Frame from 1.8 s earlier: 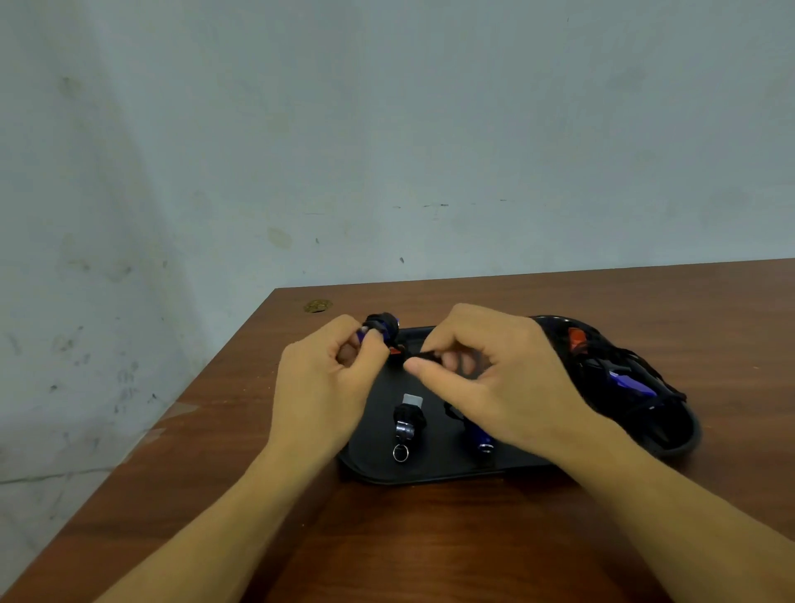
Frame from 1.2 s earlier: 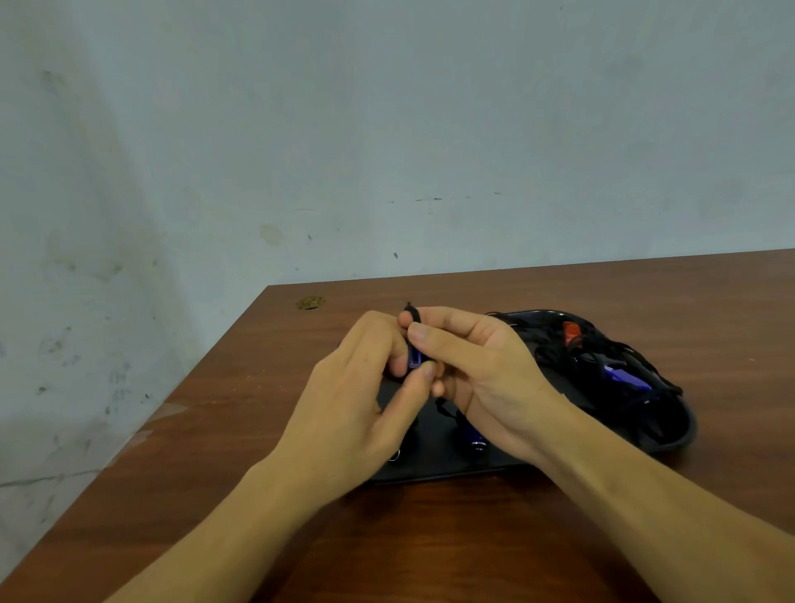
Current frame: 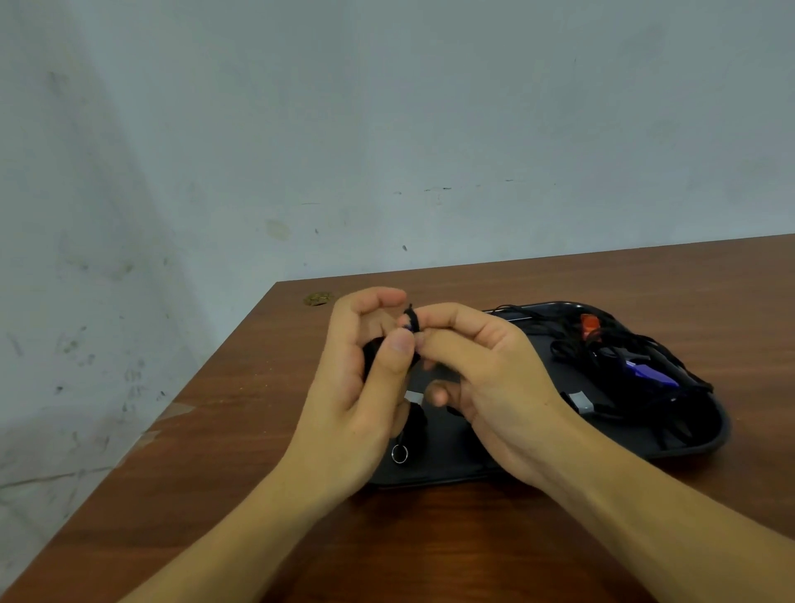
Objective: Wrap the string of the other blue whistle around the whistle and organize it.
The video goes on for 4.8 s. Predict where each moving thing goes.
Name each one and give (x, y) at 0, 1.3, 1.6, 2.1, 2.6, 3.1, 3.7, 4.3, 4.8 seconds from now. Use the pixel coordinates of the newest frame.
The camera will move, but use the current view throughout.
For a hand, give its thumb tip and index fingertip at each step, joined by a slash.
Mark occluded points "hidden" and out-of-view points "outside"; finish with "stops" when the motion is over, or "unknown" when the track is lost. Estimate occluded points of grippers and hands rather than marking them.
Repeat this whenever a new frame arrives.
blue whistle with black string: (379, 356) (383, 362) (375, 362) (373, 381) (360, 363) (389, 339) (391, 333) (364, 351) (350, 359)
left hand: (404, 333)/(407, 299) (364, 313)/(389, 320) (348, 312)/(393, 328) (396, 328)/(394, 315) (351, 306)/(382, 305) (386, 321)/(411, 373) (393, 326)/(419, 370) (370, 326)/(411, 371) (357, 316)/(365, 368)
right hand: (408, 338)/(396, 330) (399, 344)/(383, 326) (391, 353)/(382, 339) (377, 371)/(368, 356) (349, 399)/(346, 350) (393, 367)/(395, 329) (394, 351)/(387, 321) (386, 353)/(364, 332) (362, 370)/(355, 318)

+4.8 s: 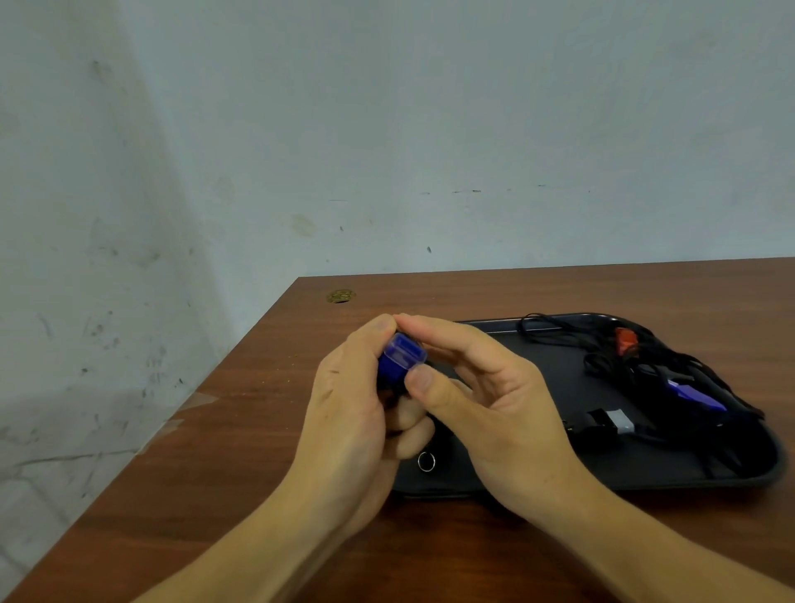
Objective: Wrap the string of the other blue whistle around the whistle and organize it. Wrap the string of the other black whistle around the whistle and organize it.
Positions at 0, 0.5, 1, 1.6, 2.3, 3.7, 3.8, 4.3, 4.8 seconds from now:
blue whistle with black string: (399, 363) (413, 370) (415, 383) (467, 297) (559, 329) (543, 356) stops
black whistle with grey tip and black string: (599, 426) (599, 426) (599, 426) (599, 426) (599, 426) (626, 435) (628, 436) (727, 265) (737, 98)
left hand: (398, 317)/(403, 371) (394, 331)/(435, 379) (419, 350)/(436, 375) (454, 275)/(470, 264) (470, 293)/(482, 278) (519, 324)/(523, 335) (531, 331)/(533, 344) (615, 257)/(610, 302) (611, 124)/(618, 177)
right hand: (402, 374)/(396, 319) (418, 347)/(393, 340) (432, 361)/(411, 346) (491, 269)/(479, 322) (561, 330)/(583, 358) (592, 430)/(579, 409) (599, 441)/(587, 413) (630, 295)/(625, 270) (680, 213)/(662, 290)

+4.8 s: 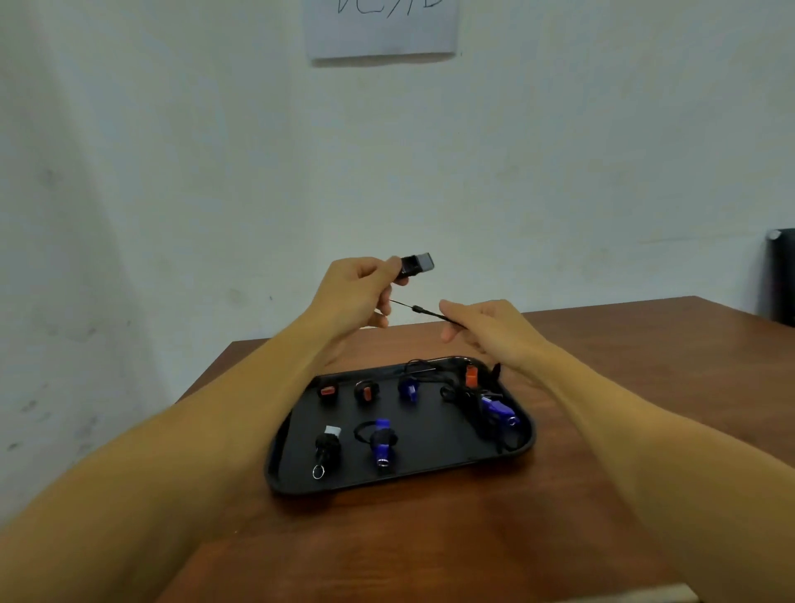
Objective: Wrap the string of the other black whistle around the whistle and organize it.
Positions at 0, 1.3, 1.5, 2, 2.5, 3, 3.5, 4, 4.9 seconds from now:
black whistle with grey tip and black string: (412, 265) (353, 330) (374, 364) (351, 350) (335, 358) (361, 392) (354, 377) (338, 369) (353, 387)
left hand: (395, 258)/(408, 283) (348, 329)/(352, 319) (367, 365)/(375, 350) (348, 366)/(351, 344) (335, 367)/(336, 350) (365, 398)/(374, 375) (359, 391)/(363, 369) (337, 380)/(336, 362) (359, 400)/(367, 379)
right hand: (442, 300)/(444, 342) (397, 330)/(393, 337) (402, 324)/(396, 331) (373, 357)/(363, 361) (355, 382)/(349, 387) (372, 366)/(377, 376) (377, 366)/(370, 383) (361, 389)/(352, 388) (370, 363)/(378, 385)

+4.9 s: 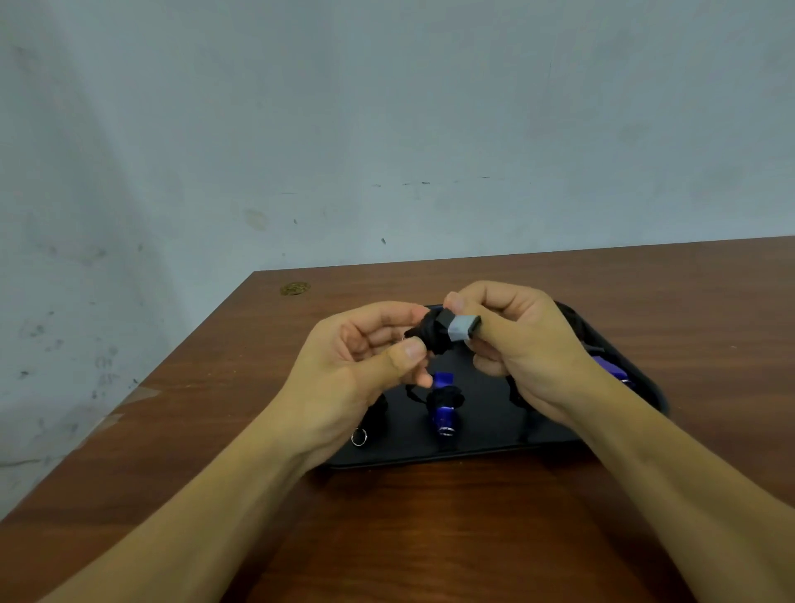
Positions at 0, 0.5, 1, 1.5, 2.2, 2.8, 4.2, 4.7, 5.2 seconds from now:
black whistle with grey tip and black string: (441, 329) (399, 300) (446, 354) (404, 296) (379, 300) (425, 336) (411, 344) (410, 340) (411, 335)
left hand: (424, 348)/(433, 319) (382, 321)/(382, 294) (420, 359)/(435, 330) (397, 321)/(402, 296) (366, 314)/(368, 296) (413, 346)/(424, 321) (428, 350)/(430, 334) (423, 341)/(418, 330) (403, 332)/(400, 327)
right hand: (442, 294)/(454, 328) (409, 346)/(405, 354) (443, 314)/(439, 326) (427, 334)/(418, 353) (414, 337)/(428, 350) (440, 306)/(441, 326) (426, 314)/(423, 320) (432, 306)/(432, 310) (436, 314)/(426, 316)

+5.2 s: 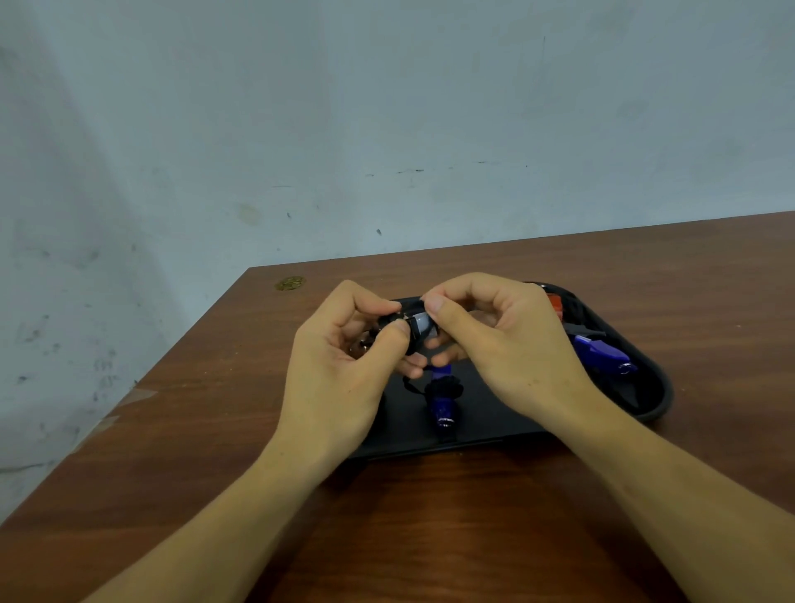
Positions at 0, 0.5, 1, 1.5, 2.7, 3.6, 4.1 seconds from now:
black whistle with grey tip and black string: (405, 326) (403, 326) (387, 342) (397, 352) (378, 354) (351, 319) (335, 333)
left hand: (397, 323)/(394, 318) (384, 316)/(418, 309) (390, 317)/(427, 330) (399, 308)/(417, 329) (386, 327)/(400, 305) (349, 265)/(339, 230) (342, 290)/(354, 278)
right hand: (430, 303)/(421, 305) (435, 307)/(421, 296) (408, 344)/(400, 341) (415, 326)/(411, 334) (410, 323)/(408, 334) (410, 300)/(417, 325) (383, 349)/(376, 346)

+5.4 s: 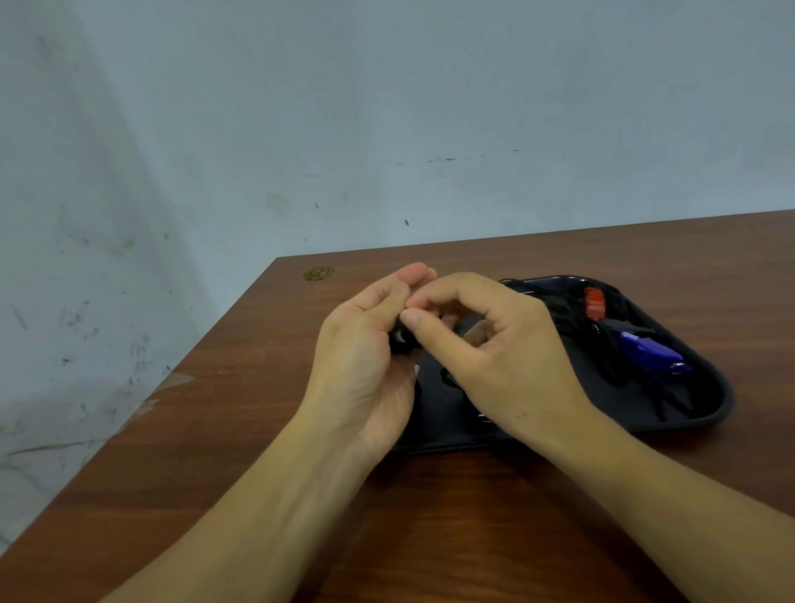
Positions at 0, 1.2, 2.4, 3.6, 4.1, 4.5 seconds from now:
black whistle with grey tip and black string: (402, 336) (424, 311) (398, 300) (450, 322) (439, 299) (459, 292)
left hand: (406, 293)/(430, 274) (434, 283)/(470, 269) (382, 254)/(432, 274) (502, 296)/(490, 345) (479, 291)/(475, 286) (449, 273)/(463, 309)
right hand: (409, 314)/(404, 311) (438, 320)/(423, 285) (458, 349)/(483, 346) (423, 283)/(456, 315) (443, 256)/(456, 291) (456, 250)/(453, 279)

